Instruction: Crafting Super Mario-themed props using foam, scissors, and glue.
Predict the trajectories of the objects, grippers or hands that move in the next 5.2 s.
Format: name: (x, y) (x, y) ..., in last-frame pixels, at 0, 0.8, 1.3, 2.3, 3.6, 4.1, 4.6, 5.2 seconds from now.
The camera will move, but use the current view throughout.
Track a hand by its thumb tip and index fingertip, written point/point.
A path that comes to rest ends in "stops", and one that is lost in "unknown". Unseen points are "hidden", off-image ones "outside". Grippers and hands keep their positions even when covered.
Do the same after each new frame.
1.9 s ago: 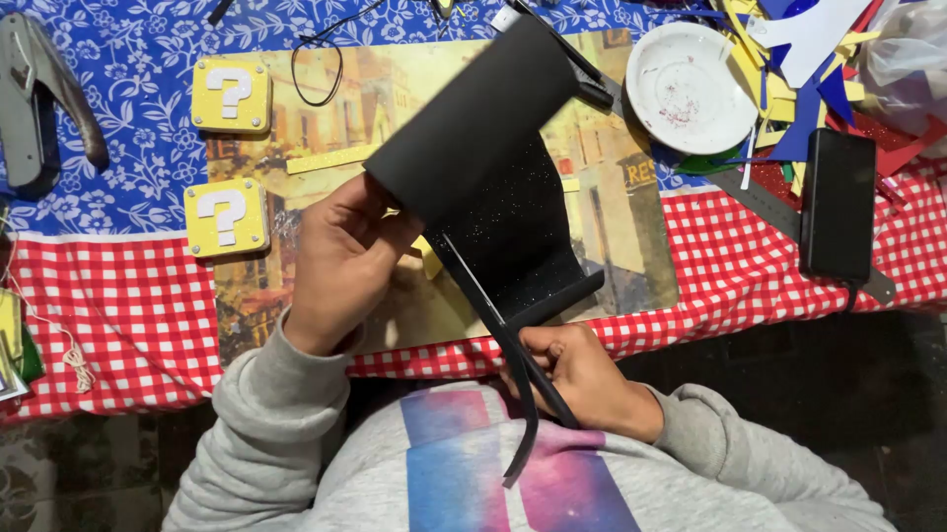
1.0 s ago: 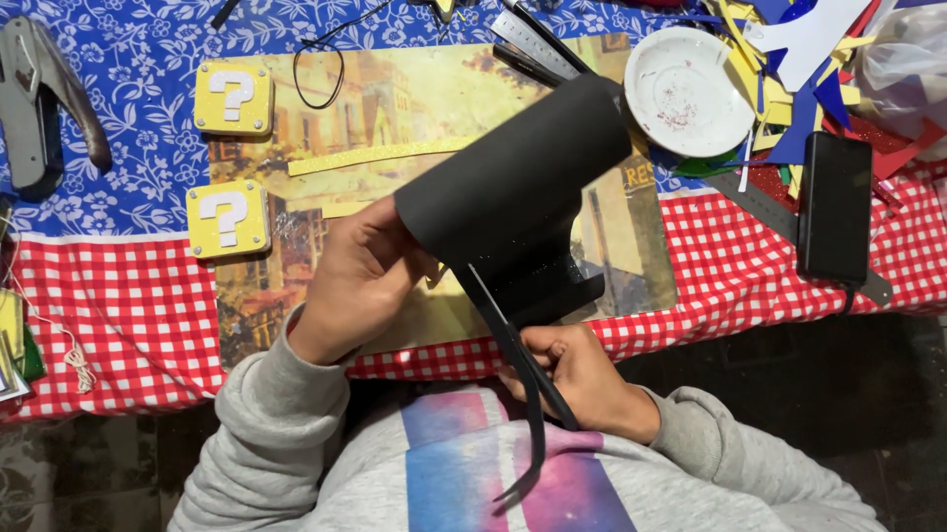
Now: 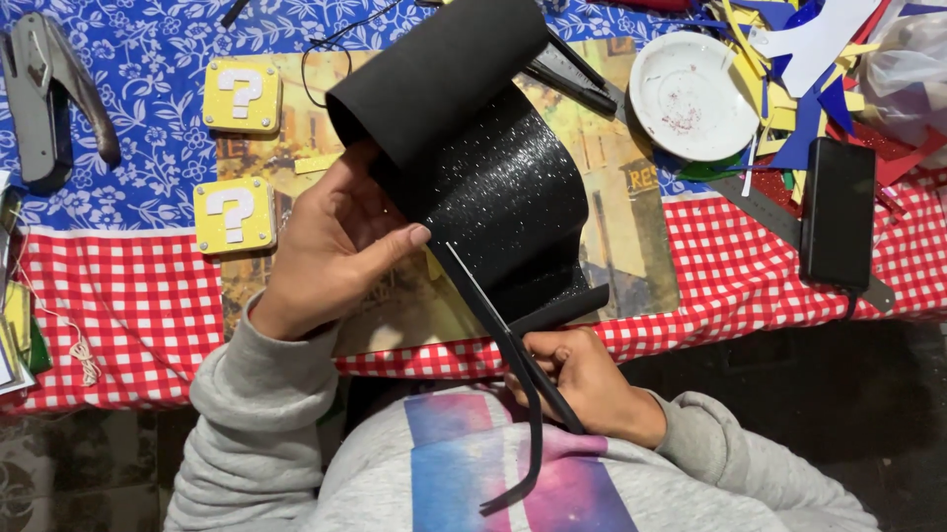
black glitter foam sheet: (476, 160) (490, 161) (516, 173) (499, 174) (505, 174) (517, 190) (499, 182) (508, 191)
thin black foam strip: (536, 429) (534, 435) (530, 449) (539, 456) (540, 463) (553, 462) (558, 462) (568, 462)
left hand: (420, 231)/(410, 150) (439, 255)/(436, 170) (457, 278)/(463, 187) (416, 223)/(414, 141) (431, 247)/(424, 155) (441, 263)/(441, 168) (423, 235)/(403, 145) (435, 243)/(416, 165)
right hand: (511, 386)/(518, 384) (505, 379)/(518, 383) (505, 382)/(507, 377) (508, 383)/(531, 390) (514, 388)/(522, 390) (511, 385)/(517, 378) (517, 380)/(524, 370) (513, 377)/(513, 346)

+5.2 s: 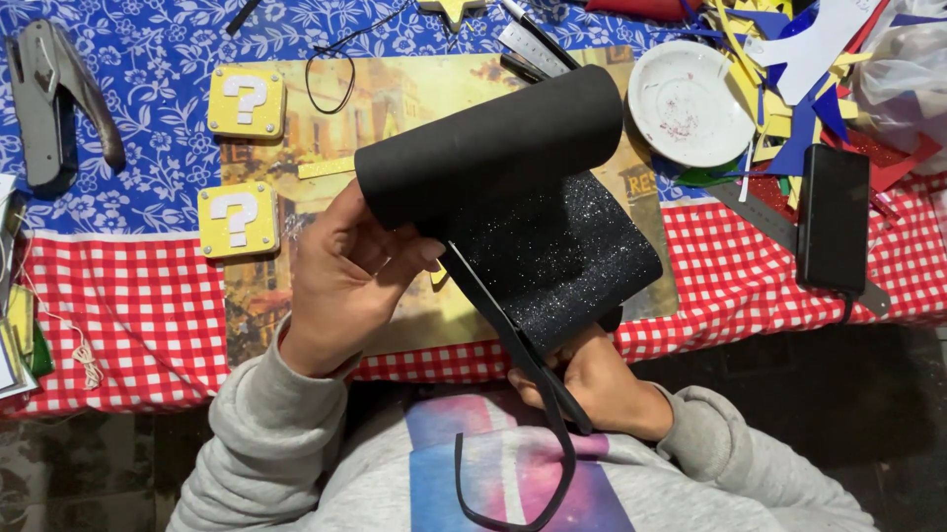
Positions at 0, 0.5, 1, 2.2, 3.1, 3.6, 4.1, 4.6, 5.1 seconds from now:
black glitter foam sheet: (511, 199) (529, 215) (511, 203) (523, 208) (545, 227) (537, 228) (542, 233) (535, 225) (546, 236)
thin black foam strip: (570, 465) (581, 472) (584, 474) (586, 470) (602, 455) (611, 448) (621, 445) (629, 438) (635, 436)
left hand: (438, 250)/(421, 173) (452, 263)/(440, 183) (413, 221)/(399, 159) (433, 248)/(417, 178) (443, 255)/(437, 198) (432, 241)/(420, 186) (444, 248)/(434, 198) (445, 254)/(432, 176) (460, 272)/(451, 188)
right hand: (514, 383)/(513, 352) (513, 381)/(517, 358) (513, 382)/(508, 339) (520, 391)/(511, 370) (512, 373)/(515, 360) (512, 376)/(512, 355) (510, 378)/(515, 378) (516, 380)/(508, 367) (504, 375)/(510, 377)

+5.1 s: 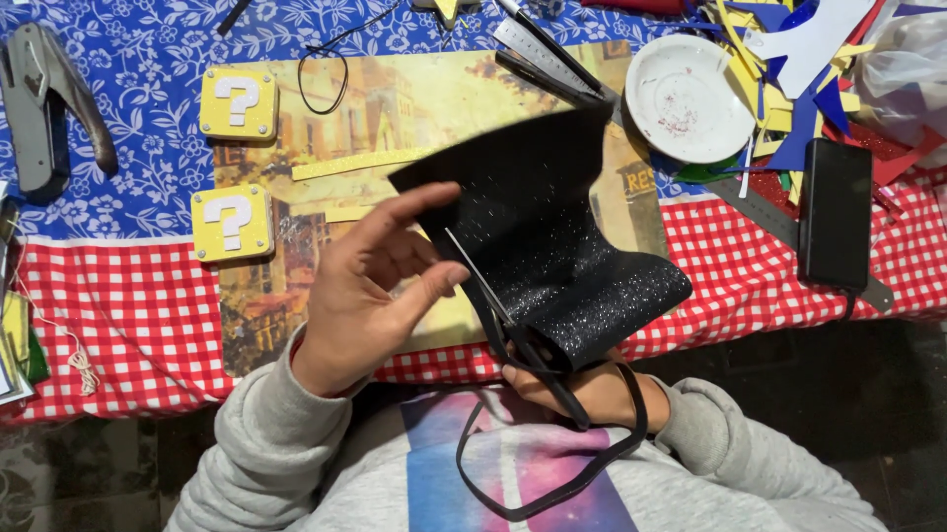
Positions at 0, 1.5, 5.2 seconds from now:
black glitter foam sheet: (545, 236) (559, 264) (682, 124)
black-handled scissors: (513, 325) (511, 328) (801, 67)
thin black foam strip: (636, 437) (643, 437) outside
left hand: (458, 273)/(448, 189) (457, 276)/(456, 209) outside
right hand: (506, 375)/(512, 377) (546, 328)/(513, 321) (757, 116)/(818, 42)

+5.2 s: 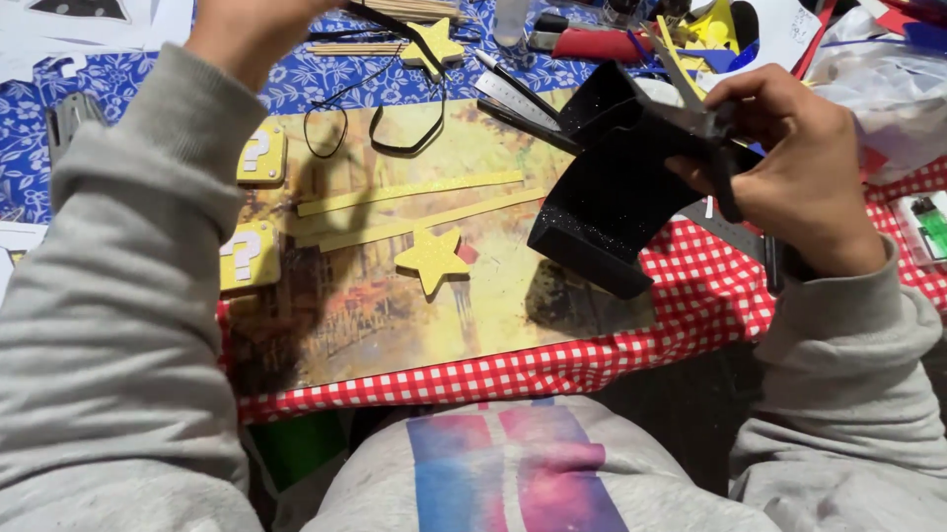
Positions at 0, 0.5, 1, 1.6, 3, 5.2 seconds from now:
black glitter foam sheet: (621, 174) (635, 110) (648, 52) (524, 128) (191, 72) (199, 50)
black-handled scissors: (707, 124) (736, 59) outside (553, 72) (520, 186) (509, 174)
thin black foam strip: (429, 66) (388, 103) stops
left hand: (354, 7)/outside (404, 330)/(409, 297) (388, 330)/(393, 308) (351, 191)/(352, 174) (214, 51)/(202, 32) (454, 298)/(428, 239)

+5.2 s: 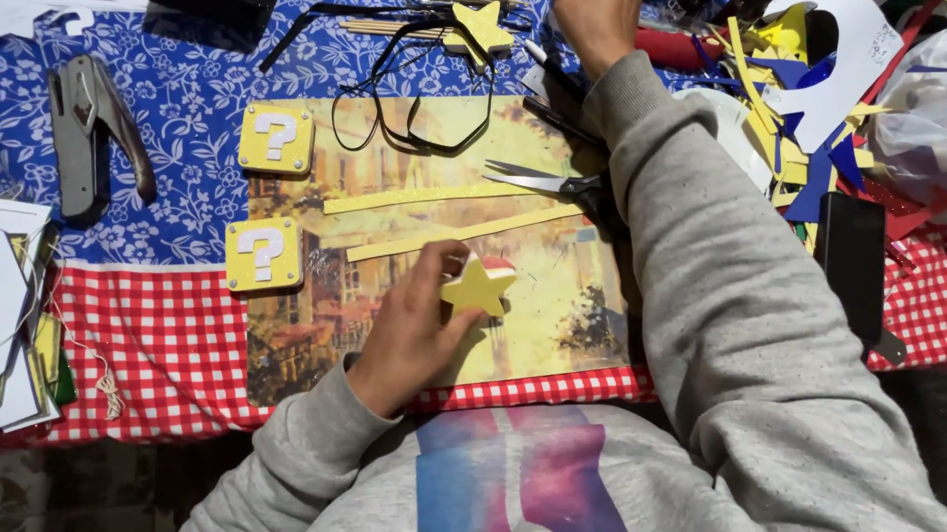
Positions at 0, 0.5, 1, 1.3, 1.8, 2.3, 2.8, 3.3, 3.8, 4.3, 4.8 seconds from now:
yellow foam star: (476, 288) (447, 292) (512, 268) (509, 281) (502, 296) (519, 316) (526, 315) (526, 320) (544, 327) (526, 328) (524, 332)
translucent plastic glue bottle: hidden hidden hidden (796, 203) (810, 212) (803, 286) (787, 285) (764, 259) (811, 173) (816, 264) (806, 280)
left hand: (484, 314)/(462, 250) (436, 310)/(442, 277) (511, 286)/(508, 255) (511, 292)/(502, 267) (519, 303)/(510, 271) (526, 327)/(532, 298) (529, 330)/(536, 301) (526, 339)/(541, 306) (534, 346)/(542, 315) (540, 346)/(532, 323) (536, 347)/(541, 320)

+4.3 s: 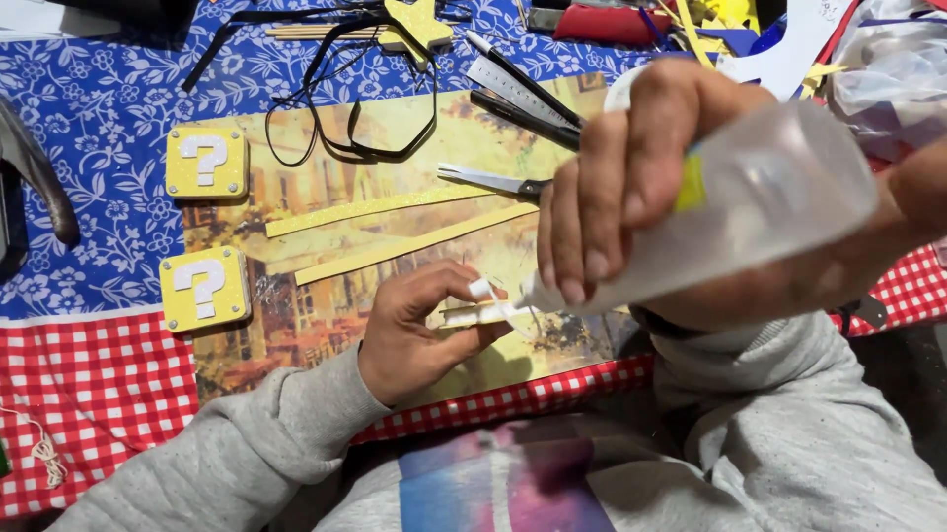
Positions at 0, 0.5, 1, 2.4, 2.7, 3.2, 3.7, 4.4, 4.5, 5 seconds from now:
translucent plastic glue bottle: (710, 214) (694, 235) (700, 266) (693, 261) (687, 246) (684, 247) (677, 247) (667, 248) (665, 248) (677, 264)
right hand: (796, 189)/(642, 208) (843, 199)/(637, 243) (728, 263)/(627, 274) (752, 255)/(641, 272) (851, 158)/(623, 257) outside/(633, 273) (894, 190)/(629, 274) (780, 204)/(588, 251) (830, 217)/(593, 256) (719, 241)/(632, 268)

